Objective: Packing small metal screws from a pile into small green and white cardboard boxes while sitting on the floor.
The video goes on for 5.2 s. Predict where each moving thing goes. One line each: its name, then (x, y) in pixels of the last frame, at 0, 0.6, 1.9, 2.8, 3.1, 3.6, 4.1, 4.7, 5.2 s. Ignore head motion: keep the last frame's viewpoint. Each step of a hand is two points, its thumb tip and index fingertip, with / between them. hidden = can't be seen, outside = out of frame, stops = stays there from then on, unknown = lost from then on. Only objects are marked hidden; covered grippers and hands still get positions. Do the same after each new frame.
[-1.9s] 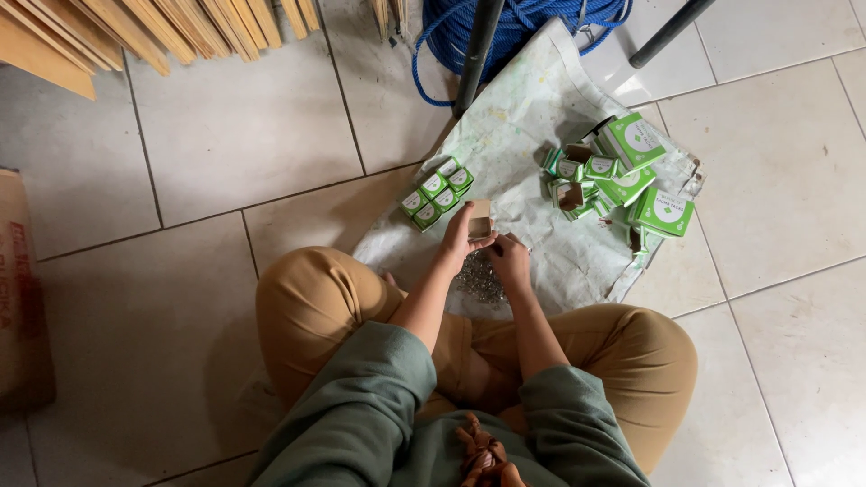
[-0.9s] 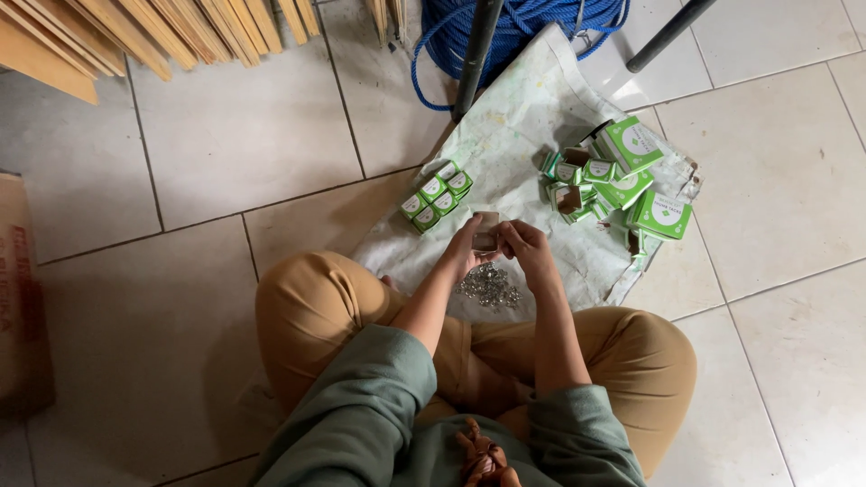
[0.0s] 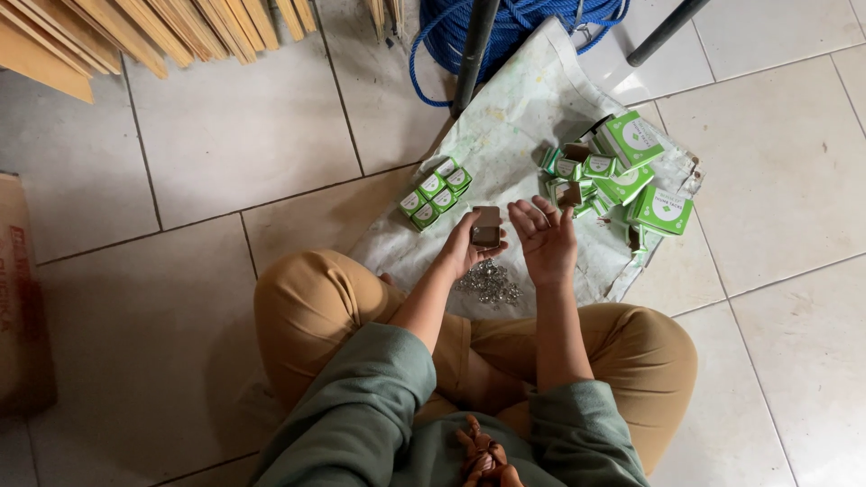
small green and white cardboard box: (484, 230) (480, 221) (473, 220) (470, 217) (469, 217) (470, 219) (473, 222) (481, 231) (482, 226)
left hand: (481, 210)/(500, 219) (470, 214)/(490, 202) (465, 210)/(478, 209) (461, 209)/(471, 204) (459, 209)/(470, 206) (461, 209)/(473, 208) (464, 211)/(477, 211) (472, 215)/(486, 214) (474, 216)/(489, 213)
right hand: (573, 210)/(537, 199) (516, 233)/(522, 225) (511, 246)/(502, 229) (511, 238)/(508, 229) (496, 235)/(497, 228) (523, 228)/(527, 232) (510, 232)/(510, 230) (537, 206)/(505, 193) (537, 208)/(529, 198)

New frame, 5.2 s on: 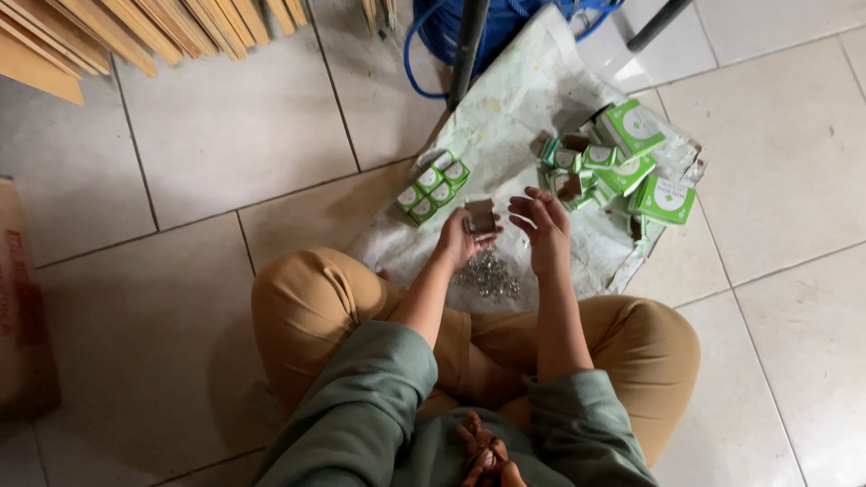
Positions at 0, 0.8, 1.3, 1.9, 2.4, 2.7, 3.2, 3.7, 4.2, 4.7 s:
small green and white cardboard box: (480, 221) (534, 255) (463, 205) (463, 206) (465, 207) (465, 207) (466, 208) (482, 229) (480, 221) (462, 208)
left hand: (472, 210)/(487, 207) (520, 261)/(542, 241) (452, 197)/(462, 187) (451, 198)/(466, 192) (451, 197)/(468, 191) (453, 197)/(469, 191) (453, 199)/(469, 187) (474, 216)/(486, 219) (474, 207)/(486, 207) (452, 197)/(461, 192)
right hand: (536, 201)/(528, 191) (525, 222)/(512, 220) (524, 218)/(500, 207) (528, 223)/(504, 202) (513, 231)/(503, 204) (511, 227)/(504, 205) (506, 235)/(504, 205) (527, 203)/(501, 198) (538, 200)/(507, 189) (492, 232)/(491, 232)

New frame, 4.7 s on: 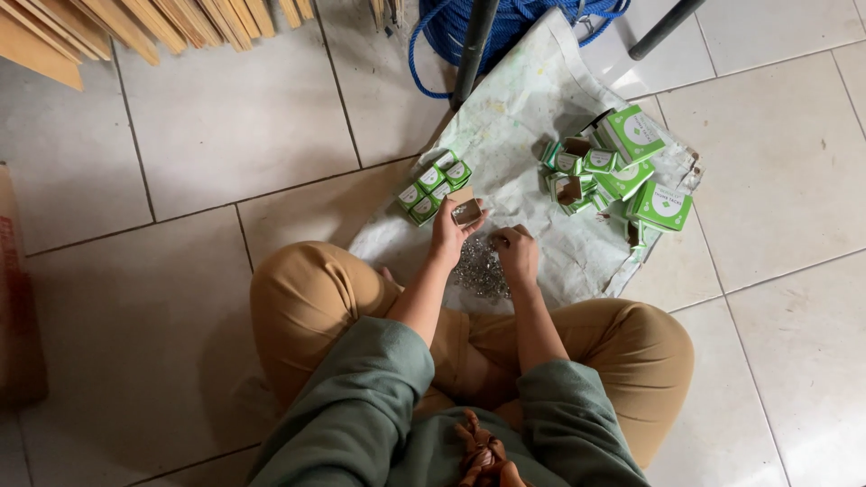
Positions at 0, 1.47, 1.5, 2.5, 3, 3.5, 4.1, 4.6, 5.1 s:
small green and white cardboard box: (465, 211) (467, 212) (466, 212) (469, 219) (481, 231) (467, 215) stops
left hand: (457, 199)/(466, 195) (457, 201)/(466, 201) (457, 201)/(466, 200) (463, 206)/(473, 208) (476, 215)/(482, 217) (461, 206)/(473, 207) stops
right hand: (495, 236)/(493, 235) (489, 238)/(492, 235) (491, 236)/(493, 235) (514, 226)/(511, 226) (497, 226)/(485, 218) (495, 242)/(492, 239) (490, 243)/(489, 238) (508, 254)/(510, 253) (505, 306)/(494, 296)

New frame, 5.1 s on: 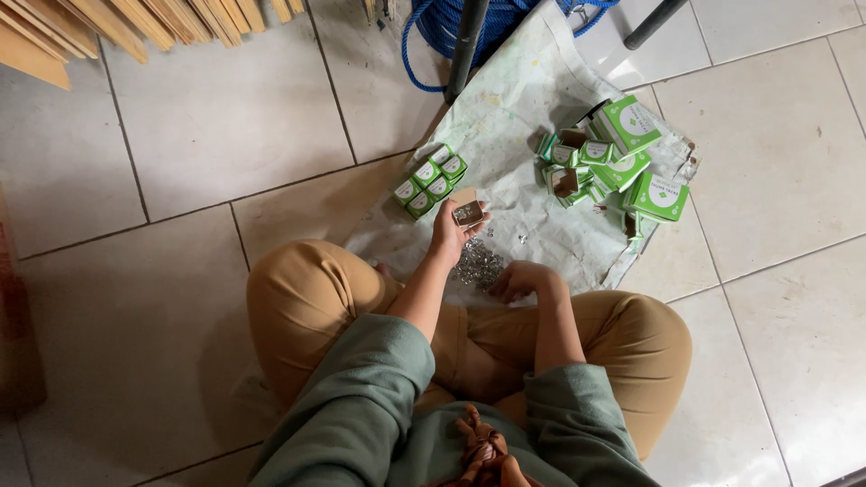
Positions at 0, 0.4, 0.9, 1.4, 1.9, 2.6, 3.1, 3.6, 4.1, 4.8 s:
right hand: (503, 301)/(492, 291) (492, 264)/(484, 245) (501, 243)/(499, 222) (519, 259)/(517, 253) (513, 262)/(512, 255) (517, 252)/(509, 237) (512, 269)/(514, 259) (514, 237)/(513, 232) (513, 269)/(516, 261) (513, 271)/(511, 263)

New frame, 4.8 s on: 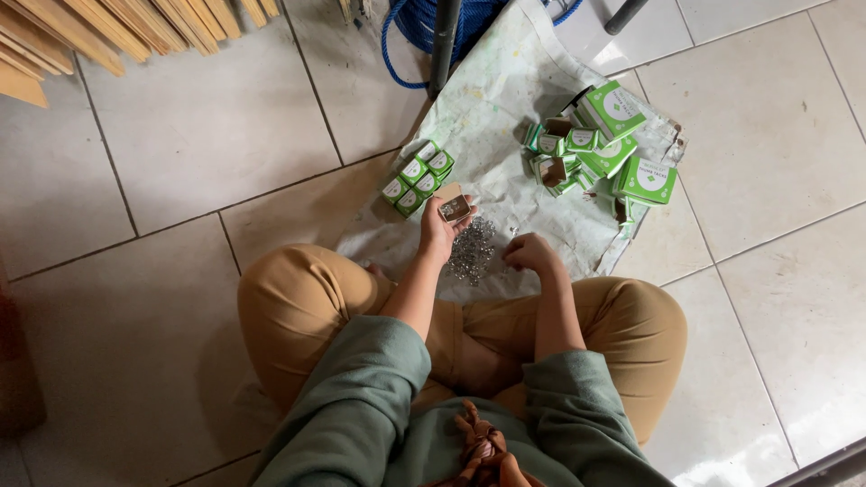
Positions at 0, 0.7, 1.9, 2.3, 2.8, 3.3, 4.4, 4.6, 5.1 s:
small green and white cardboard box: (453, 207) (454, 207) (455, 206) (455, 206) (455, 206) (457, 207) (525, 214) (514, 211) (494, 205)
left hand: (442, 195)/(454, 194) (443, 195)/(454, 195) (444, 195)/(456, 196) (445, 195)/(456, 196) (444, 195)/(455, 197) (444, 196)/(459, 198) (515, 196)/(526, 201) (502, 197)/(523, 195) (481, 196)/(507, 185)
right hand: (506, 263)/(504, 255) (505, 237)/(503, 225) (502, 225)/(504, 218) (495, 230)/(493, 226) (504, 223)/(501, 213) (496, 221)/(496, 215) (502, 221)/(509, 219) (504, 227)/(501, 226) (514, 207)/(515, 205)

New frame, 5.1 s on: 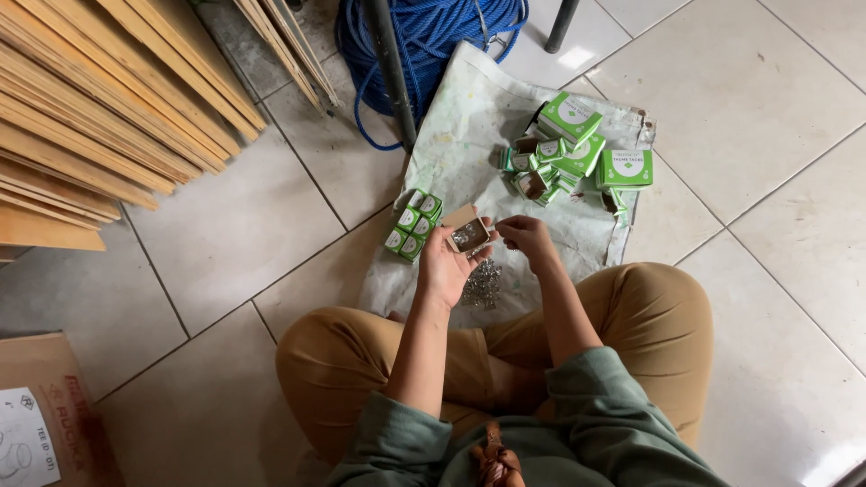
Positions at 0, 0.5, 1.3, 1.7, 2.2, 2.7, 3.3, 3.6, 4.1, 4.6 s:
small green and white cardboard box: (468, 233) (466, 234) (468, 236) (463, 235) (468, 235) (469, 232) (472, 234) (484, 234) (522, 223) (570, 243)
left hand: (453, 228)/(475, 212) (450, 229)/(473, 215) (453, 230)/(476, 216) (447, 231)/(469, 216) (457, 223)/(471, 216) (457, 220)/(470, 212) (460, 244)/(473, 208) (474, 247)/(490, 214) (512, 237)/(523, 216) (565, 252)/(566, 231)
right hand: (498, 228)/(500, 226) (491, 246)/(496, 247) (495, 244)/(495, 240) (497, 220)/(497, 222) (478, 222)/(468, 226) (482, 210)/(468, 203) (494, 247)/(486, 215) (504, 252)/(507, 219) (545, 244)/(545, 219) (600, 243)/(594, 245)

